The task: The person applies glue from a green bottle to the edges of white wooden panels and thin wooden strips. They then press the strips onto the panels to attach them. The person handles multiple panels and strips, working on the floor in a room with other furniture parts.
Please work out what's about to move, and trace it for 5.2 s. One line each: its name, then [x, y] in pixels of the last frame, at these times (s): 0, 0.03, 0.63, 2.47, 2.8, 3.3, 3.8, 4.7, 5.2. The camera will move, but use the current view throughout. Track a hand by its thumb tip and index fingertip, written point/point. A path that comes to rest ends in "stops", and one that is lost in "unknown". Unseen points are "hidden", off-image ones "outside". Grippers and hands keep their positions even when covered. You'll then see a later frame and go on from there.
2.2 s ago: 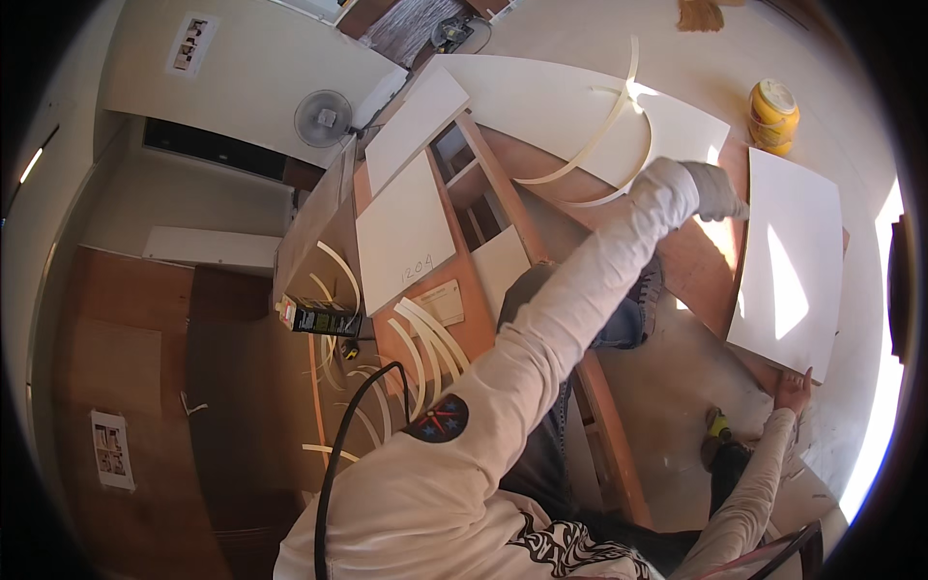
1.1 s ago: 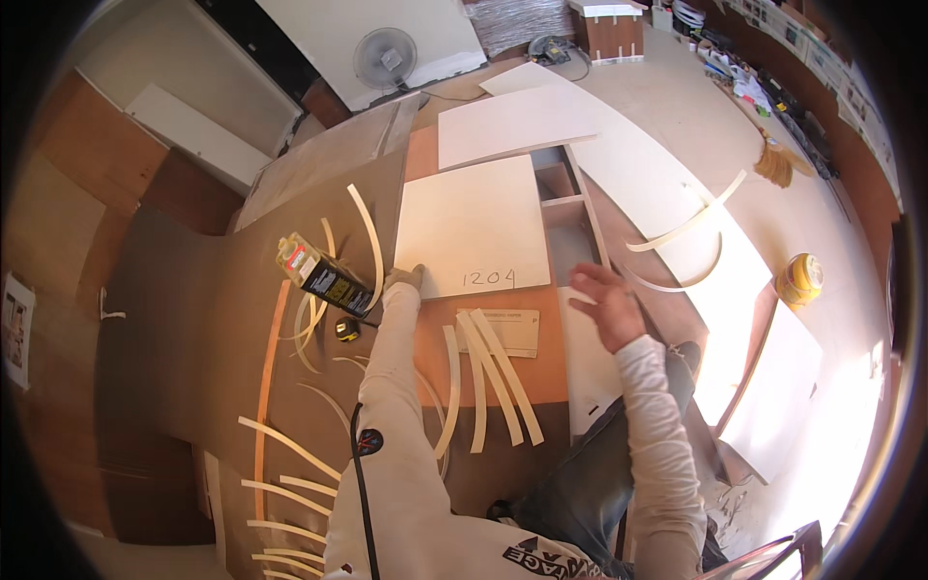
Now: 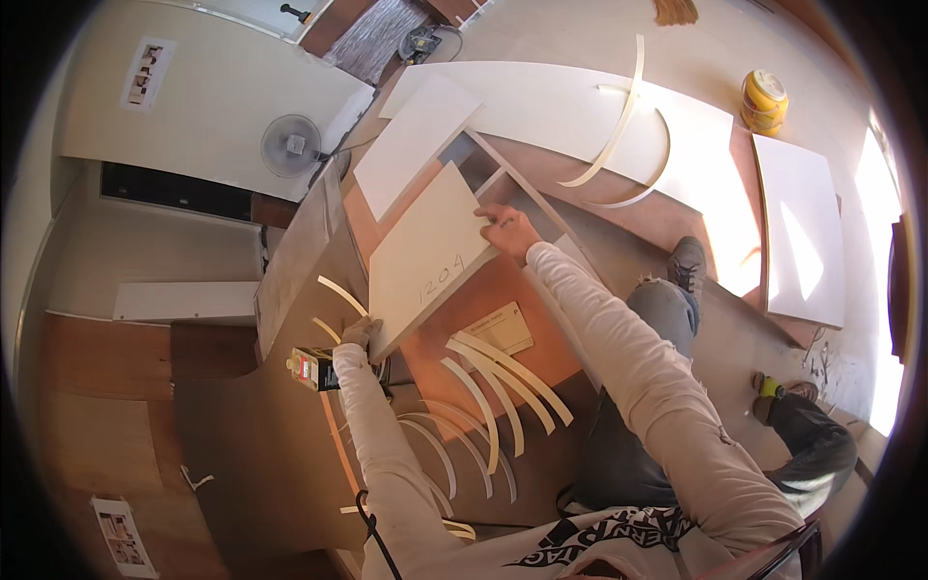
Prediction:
white wooden panel marked 1204: [423, 258] [422, 258] [377, 238] hidden hidden hidden hidden [874, 316] [856, 305]
left hand: [375, 316]/[369, 319] [370, 316]/[367, 319] [280, 306]/[314, 300] unknown
right hand: [480, 227]/[483, 206] [476, 224]/[479, 206] [455, 189]/[445, 152] [659, 239]/[622, 299] [686, 270]/[645, 328] [712, 245]/[666, 304] [758, 173]/[729, 165] [794, 372]/[788, 372] [775, 387]/[767, 387]

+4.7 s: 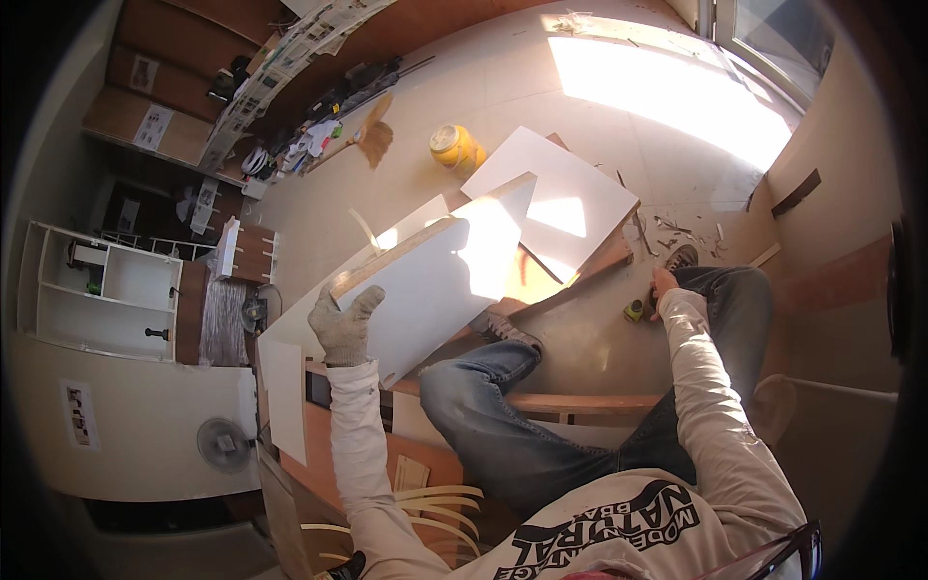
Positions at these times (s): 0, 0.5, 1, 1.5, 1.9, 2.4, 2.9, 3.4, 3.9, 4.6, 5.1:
white wooden panel marked 1204: [428, 287] [453, 280] [459, 278] [465, 271] [481, 263] [473, 282] [436, 294] [433, 298] [445, 289] stops
green glue bottle: [635, 310] [635, 310] [635, 310] [634, 318] [613, 265] [436, 250] [328, 280] [346, 263] [344, 260] [340, 266] [334, 260]
left hand: [378, 289]/[353, 279] [392, 300]/[366, 282] [402, 297]/[375, 275] [423, 292]/[398, 268] [445, 253]/[419, 242] [458, 288]/[426, 280] [433, 295]/[409, 291] [431, 295]/[412, 294] [439, 293]/[415, 289] [436, 300]/[416, 298] [436, 296]/[408, 289]
right hand: [653, 268]/[654, 271] [655, 293]/[654, 300] [651, 301]/[643, 309] [637, 310]/[631, 313] [623, 257]/[615, 255] [505, 182]/[499, 155] [339, 229]/[356, 202] [355, 205]/[370, 194] [354, 213]/[367, 183] [378, 198]/[367, 178] [355, 212]/[352, 184]

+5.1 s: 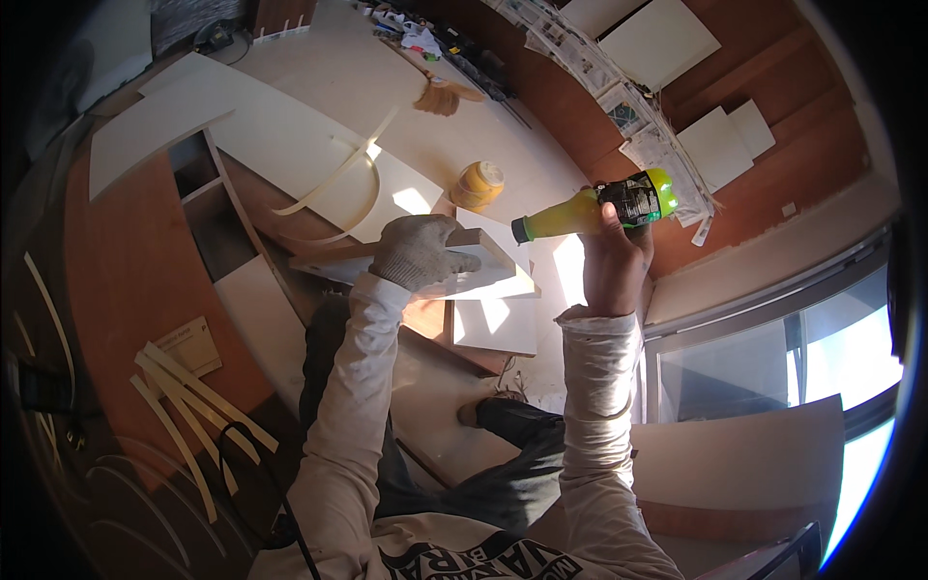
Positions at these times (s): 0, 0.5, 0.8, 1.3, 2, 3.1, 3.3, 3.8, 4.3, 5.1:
white wooden panel marked 1204: [478, 264] [476, 265] [478, 264] [472, 265] [465, 271] [458, 271] [456, 271] [460, 269] stops
green glue bottle: [599, 207] [589, 220] [588, 221] [574, 238] [574, 243] [571, 224] [569, 218] [572, 241] [586, 233] [575, 254]
right hand: [609, 206]/[612, 191] [601, 215]/[611, 199] [600, 216]/[612, 201] [580, 234]/[608, 217] [572, 243]/[603, 230] [562, 231]/[592, 204] [556, 229]/[589, 198] [568, 237]/[589, 228] [594, 229]/[607, 216] [578, 249]/[596, 241]

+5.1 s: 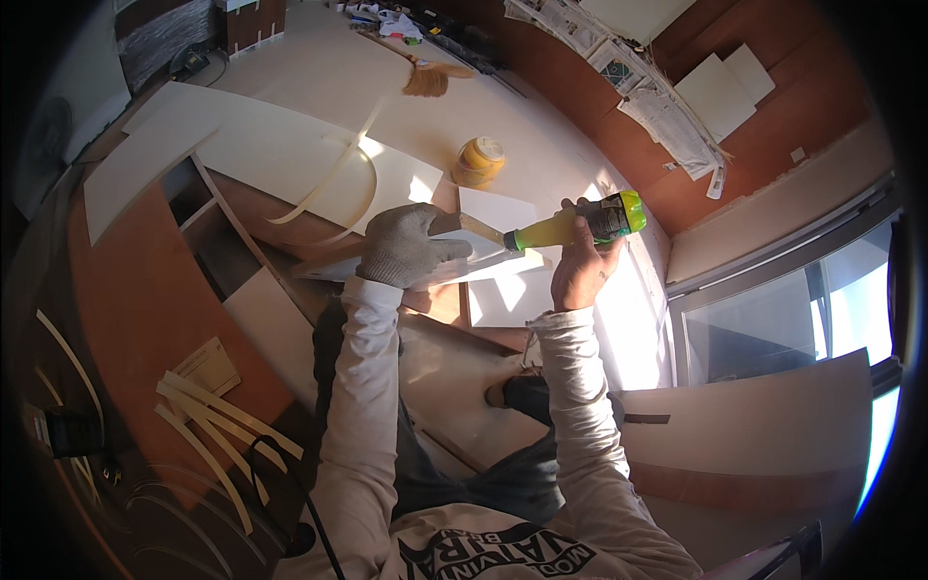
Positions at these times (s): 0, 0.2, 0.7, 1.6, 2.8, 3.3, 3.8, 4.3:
green glue bottle: [579, 223] [571, 215] [577, 215] [573, 212] [595, 222] [582, 227] [578, 230] [584, 245]
right hand: [580, 218]/[599, 207] [574, 209]/[590, 196] [574, 213]/[597, 201] [556, 216]/[591, 192] [599, 219]/[610, 210] [587, 222]/[595, 214] [577, 225]/[595, 217] [581, 239]/[600, 236]

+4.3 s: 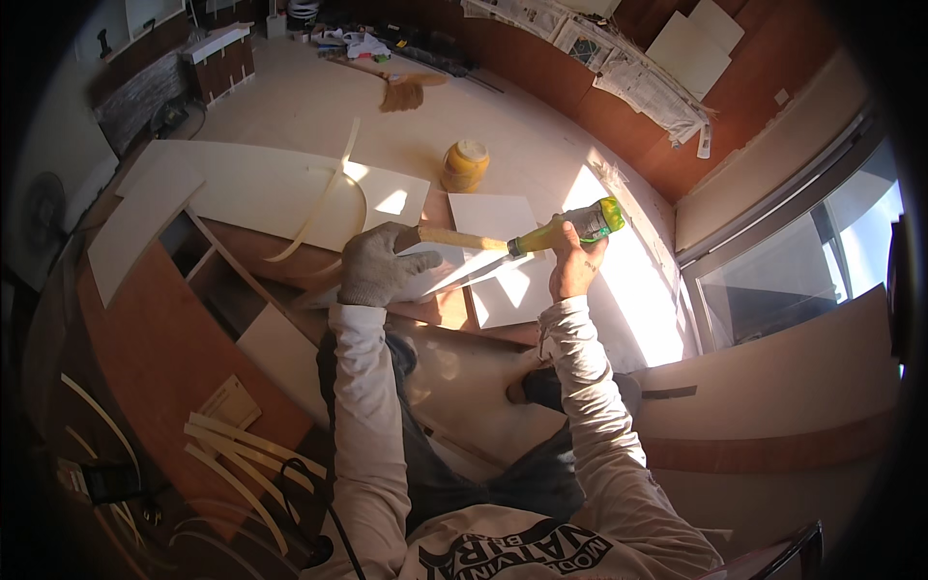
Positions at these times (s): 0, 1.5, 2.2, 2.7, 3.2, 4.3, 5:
white wooden panel marked 1204: [442, 267] [365, 282] [441, 265] [433, 271] [445, 266] stops
green glue bottle: [570, 229] [552, 200] [548, 182] [544, 218] [566, 227] [582, 234] [555, 215]
left hand: [441, 257]/[408, 236] [452, 260]/[428, 236] [452, 261]/[421, 237] [435, 259]/[407, 238] stops
right hand: [565, 224]/[586, 217] [557, 191]/[560, 174] [548, 180]/[572, 155] [533, 220]/[562, 199] [565, 223]/[589, 218] [579, 227]/[599, 222] [550, 215]/[568, 208]

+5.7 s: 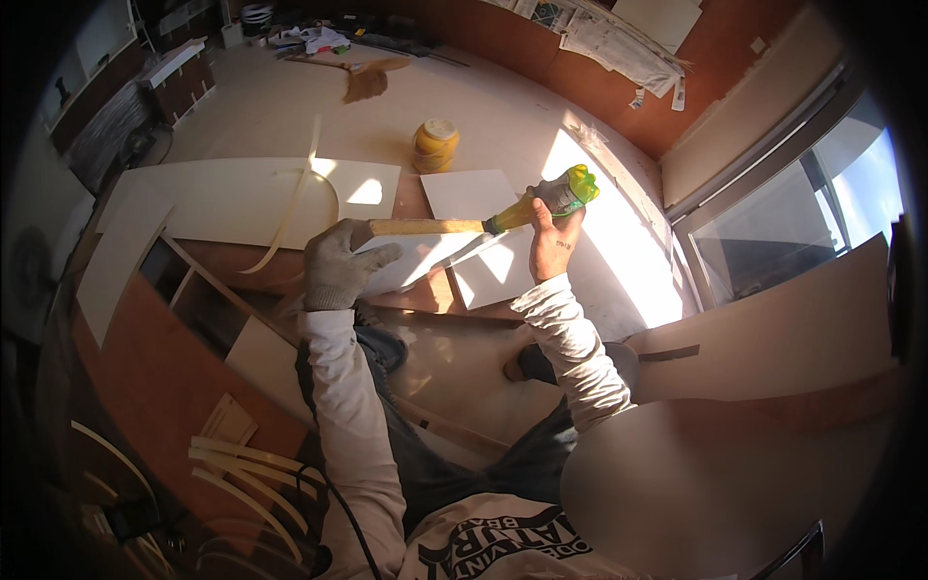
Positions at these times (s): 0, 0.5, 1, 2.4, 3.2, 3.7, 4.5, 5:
green glue bottle: [544, 200] [532, 197] [562, 204] [557, 200] [549, 199] [567, 211] [555, 204] [581, 214]
right hand: [535, 202]/[560, 191] [525, 196]/[544, 185] [554, 201]/[577, 192] [552, 196]/[569, 186] [548, 195]/[562, 186] [566, 205]/[580, 200] [551, 201]/[569, 191] [578, 206]/[593, 202]

